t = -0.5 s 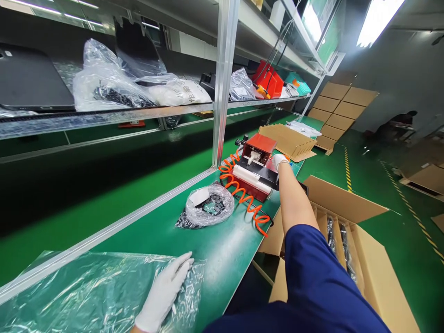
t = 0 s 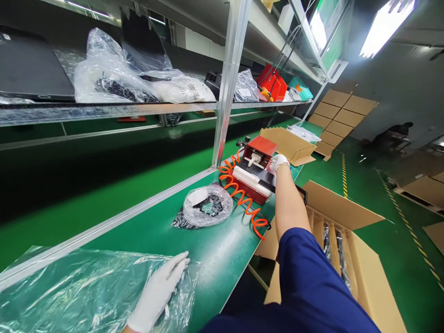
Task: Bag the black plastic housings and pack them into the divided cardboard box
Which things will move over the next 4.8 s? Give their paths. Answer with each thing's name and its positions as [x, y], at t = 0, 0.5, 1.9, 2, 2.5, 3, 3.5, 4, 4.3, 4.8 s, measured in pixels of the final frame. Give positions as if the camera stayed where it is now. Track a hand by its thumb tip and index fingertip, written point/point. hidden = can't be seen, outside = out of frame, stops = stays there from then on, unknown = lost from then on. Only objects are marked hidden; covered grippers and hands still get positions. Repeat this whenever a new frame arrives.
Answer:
black plastic housing: [264, 176] [264, 176] [264, 176] [264, 176] [264, 176] [276, 183] [308, 190] [238, 255] [131, 246] [24, 272]
left hand: [184, 261]/[188, 254] [184, 262]/[189, 254] [187, 265]/[191, 253] [187, 265]/[190, 254] [186, 265]/[190, 254] [187, 265]/[189, 253] [189, 266]/[190, 255] outside/[216, 290] [128, 326]/[127, 295] outside

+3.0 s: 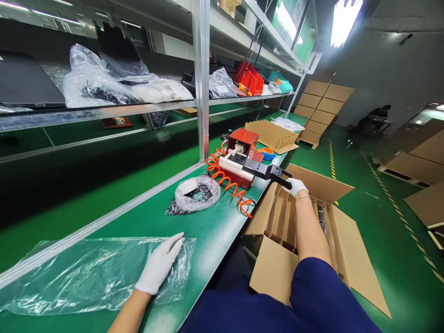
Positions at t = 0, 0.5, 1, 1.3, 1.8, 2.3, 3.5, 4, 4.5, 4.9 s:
black plastic housing: [259, 169] [286, 171] [222, 225] [129, 221] [45, 241] [121, 203] [103, 219] [81, 231] [103, 236] [128, 239]
left hand: [181, 241]/[184, 235] [183, 241]/[185, 235] [204, 273]/[204, 248] [132, 262]/[130, 252] [80, 271]/[69, 284] [132, 253]/[114, 232] [72, 249]/[102, 239] unknown
right hand: [283, 185]/[285, 185] [314, 182]/[314, 180] [238, 171]/[231, 159] [183, 197]/[177, 179] [129, 274]/[125, 256] [154, 241]/[159, 218] [150, 270]/[144, 239] [145, 328]/[133, 277] [156, 320]/[138, 287] [151, 270]/[140, 244]

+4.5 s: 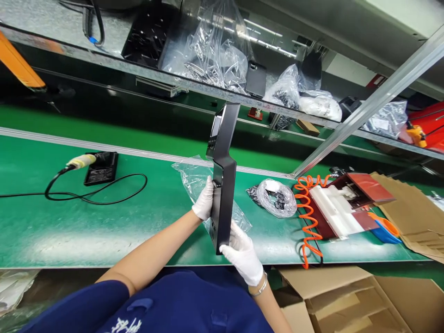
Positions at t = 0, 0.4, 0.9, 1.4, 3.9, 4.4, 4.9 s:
black plastic housing: [223, 176] [228, 188] [238, 174] [245, 193] [308, 260] [280, 249] [236, 220]
clear plastic bag: [198, 183] [198, 183] [198, 183] [198, 183] [193, 185] [195, 186] [208, 198]
left hand: [211, 173]/[225, 185] [218, 183]/[231, 191] [219, 187]/[218, 181] [222, 192]/[212, 185] [229, 210]/[227, 215] [231, 212]/[228, 217] [255, 241]/[251, 246]
right hand: [218, 248]/[221, 219] [240, 219]/[243, 198] [268, 193]/[265, 177] [287, 199]/[296, 185] [371, 303]/[371, 293] [324, 272]/[331, 290] [277, 245]/[281, 256]

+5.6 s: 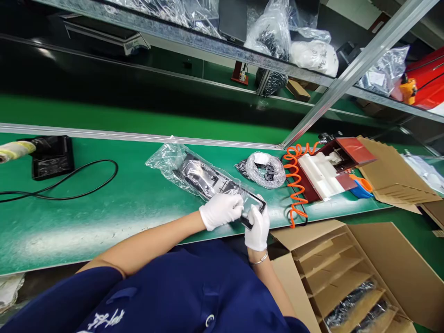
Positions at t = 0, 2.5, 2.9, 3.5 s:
black plastic housing: [219, 187] [270, 245] [256, 198] [221, 121]
clear plastic bag: [200, 176] [153, 171] stops
left hand: [238, 206]/[236, 211] [212, 224]/[221, 220] [230, 206]/[233, 196] [222, 169]/[214, 175]

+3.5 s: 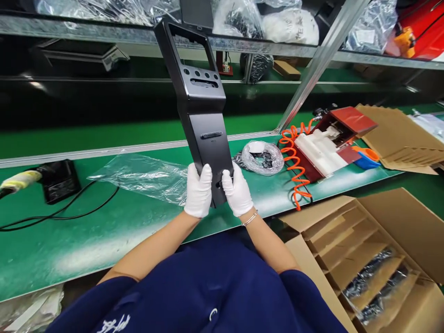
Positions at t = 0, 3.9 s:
black plastic housing: [200, 116] [231, 174]
left hand: [209, 163]/[206, 170] [175, 154]/[187, 164]
right hand: [222, 171]/[225, 160] [309, 172]/[293, 166]

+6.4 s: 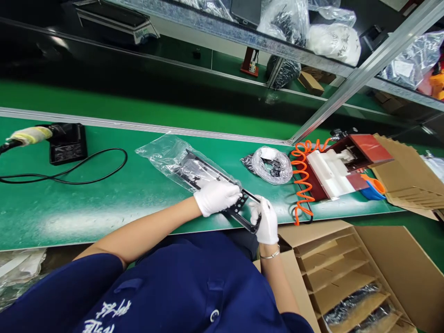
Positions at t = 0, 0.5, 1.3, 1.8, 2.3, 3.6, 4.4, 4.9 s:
black plastic housing: [215, 185] [210, 174] [212, 171] [217, 167] [229, 178] [228, 179] [208, 166] [214, 179]
clear plastic bag: [187, 166] [203, 168] [209, 168] [217, 167] [227, 179] [225, 180] [205, 164] [210, 176]
left hand: [238, 195]/[230, 200] [240, 188]/[233, 195] [239, 186]/[233, 192] [244, 207]/[241, 211] [244, 229]/[243, 232] [212, 203]/[217, 205] [207, 155]/[225, 161] unknown
right hand: [262, 196]/[256, 197] [246, 194]/[249, 189] [240, 194]/[248, 187] [235, 181]/[231, 186] [280, 208]/[283, 201] [260, 202]/[257, 200] [246, 210]/[247, 196] [250, 228]/[246, 222]

